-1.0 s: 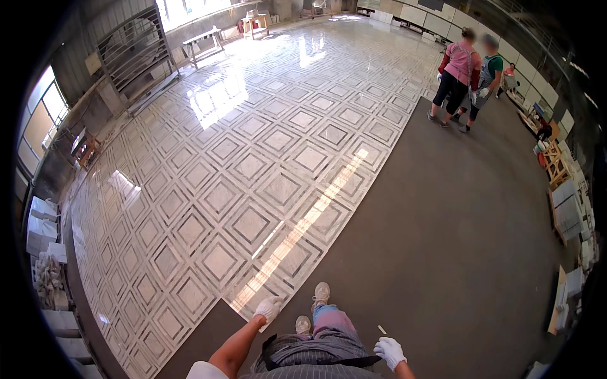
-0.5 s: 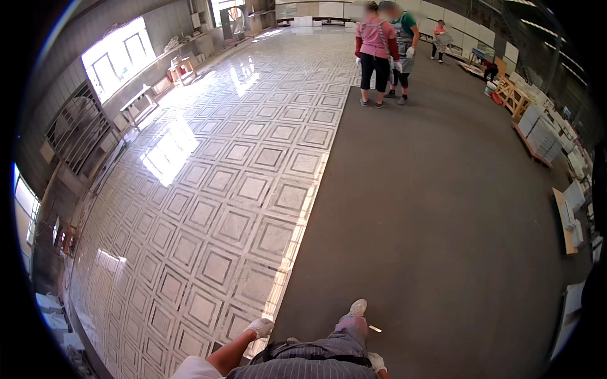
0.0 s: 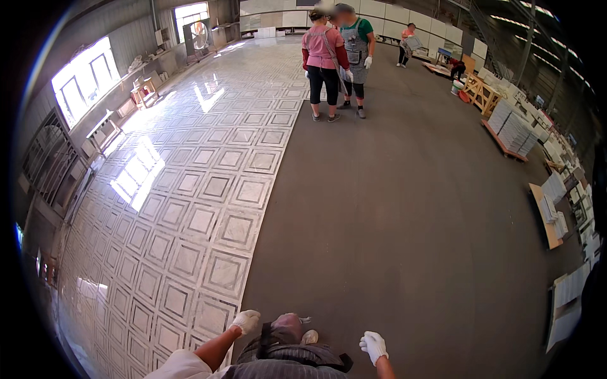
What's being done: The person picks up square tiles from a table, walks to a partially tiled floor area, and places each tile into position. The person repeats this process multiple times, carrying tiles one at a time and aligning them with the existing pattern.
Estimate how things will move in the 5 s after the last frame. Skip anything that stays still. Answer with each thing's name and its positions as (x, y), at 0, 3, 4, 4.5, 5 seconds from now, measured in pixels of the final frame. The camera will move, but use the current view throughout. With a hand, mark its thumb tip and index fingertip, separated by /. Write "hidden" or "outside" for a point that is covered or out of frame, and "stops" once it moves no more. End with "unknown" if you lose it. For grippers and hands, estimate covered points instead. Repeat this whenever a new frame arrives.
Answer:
left hand: (253, 317)/(255, 316) (418, 109)/(416, 111) (418, 74)/(417, 76) (425, 57)/(424, 59) (423, 57)/(423, 58)
right hand: (363, 334)/(361, 332) (466, 100)/(467, 100) (451, 72)/(451, 74) (452, 75)/(452, 77) (449, 67)/(448, 68)

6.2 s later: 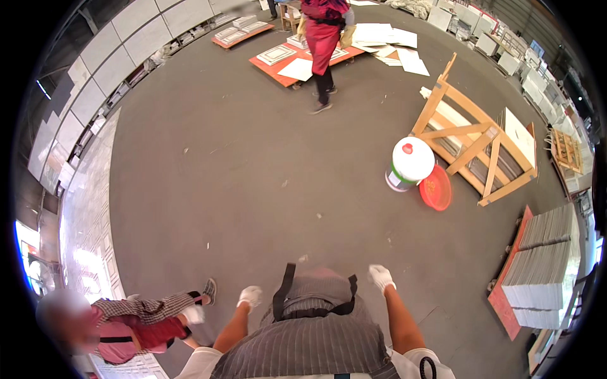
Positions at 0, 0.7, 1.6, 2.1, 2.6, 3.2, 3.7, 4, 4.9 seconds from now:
square marble tile with gray borders: hidden (338, 53) (338, 53) (338, 53) (338, 53) (338, 53) (342, 53) (342, 52) (342, 30)
left hand: (259, 292)/(261, 293) (298, 124)/(296, 127) (327, 91)/(323, 95) (333, 39)/(330, 42) (350, 36)/(346, 41) (347, 52)/(340, 55) (340, 59)/(336, 64) (335, 59)/(337, 63) (335, 34)/(337, 35)
right hand: (370, 269)/(368, 270) (385, 185)/(382, 191) (393, 56)/(392, 57) (402, 60)/(401, 63) (387, 28)/(386, 30) (365, 44)/(367, 46) (361, 51)/(366, 52) (362, 50)/(367, 52) (357, 25)/(358, 27)

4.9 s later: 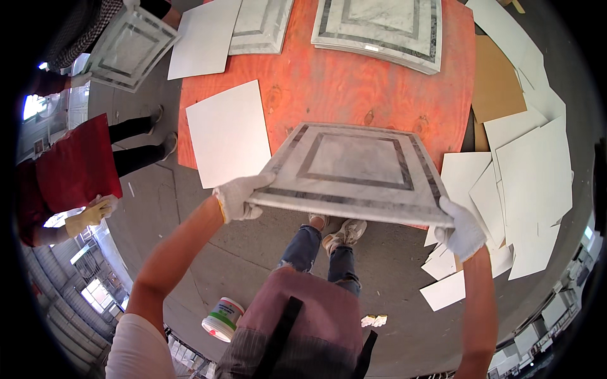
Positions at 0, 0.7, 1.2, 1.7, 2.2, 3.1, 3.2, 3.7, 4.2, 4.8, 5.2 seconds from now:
square marble tile with gray borders: (353, 161) (382, 127) (389, 127) (389, 117) (391, 109) (384, 121) (383, 120) (381, 121) (368, 137) (379, 133) (369, 136)
white and brown cardboard sheet: hidden hidden hidden (392, 130) (391, 126) (356, 201) (383, 219) (504, 203) (554, 160) stops
left hand: (271, 172)/(274, 182) (306, 117)/(294, 127) (304, 116)/(296, 122) (303, 110)/(291, 111) (307, 108)/(299, 108) (306, 133)/(301, 126) (299, 131)/(299, 126) (293, 132)/(299, 120) (296, 145)/(302, 132) stops
right hand: (448, 198)/(440, 198) (481, 132)/(469, 128) (475, 145)/(468, 139) (464, 139)/(464, 140) (480, 119)/(479, 118) (432, 259)/(429, 251) (443, 293)/(440, 283) (478, 277)/(473, 271) (458, 114)/(466, 93) (324, 68)/(321, 63) (349, 68)/(356, 84)

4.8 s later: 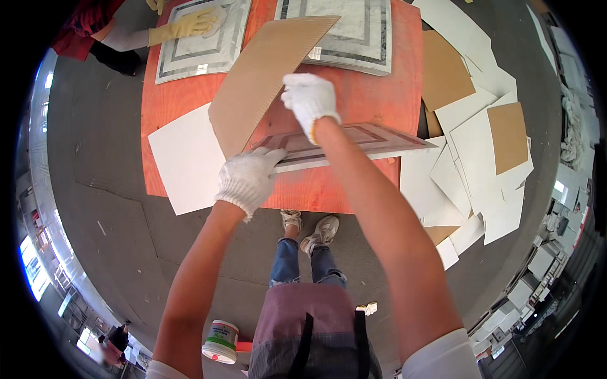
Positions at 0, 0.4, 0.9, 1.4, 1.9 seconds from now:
white and brown cardboard sheet: (263, 78) (263, 78) (277, 70) (484, 123) (472, 146)
left hand: (272, 168)/(279, 153) (274, 166)/(278, 155) (275, 181)/(284, 165) (270, 170)/(274, 157) (269, 176)/(273, 158)
right hand: (290, 87)/(286, 82) (318, 87)/(322, 100) (283, 84)/(282, 91) (481, 172)/(478, 163) (450, 145)/(421, 148)

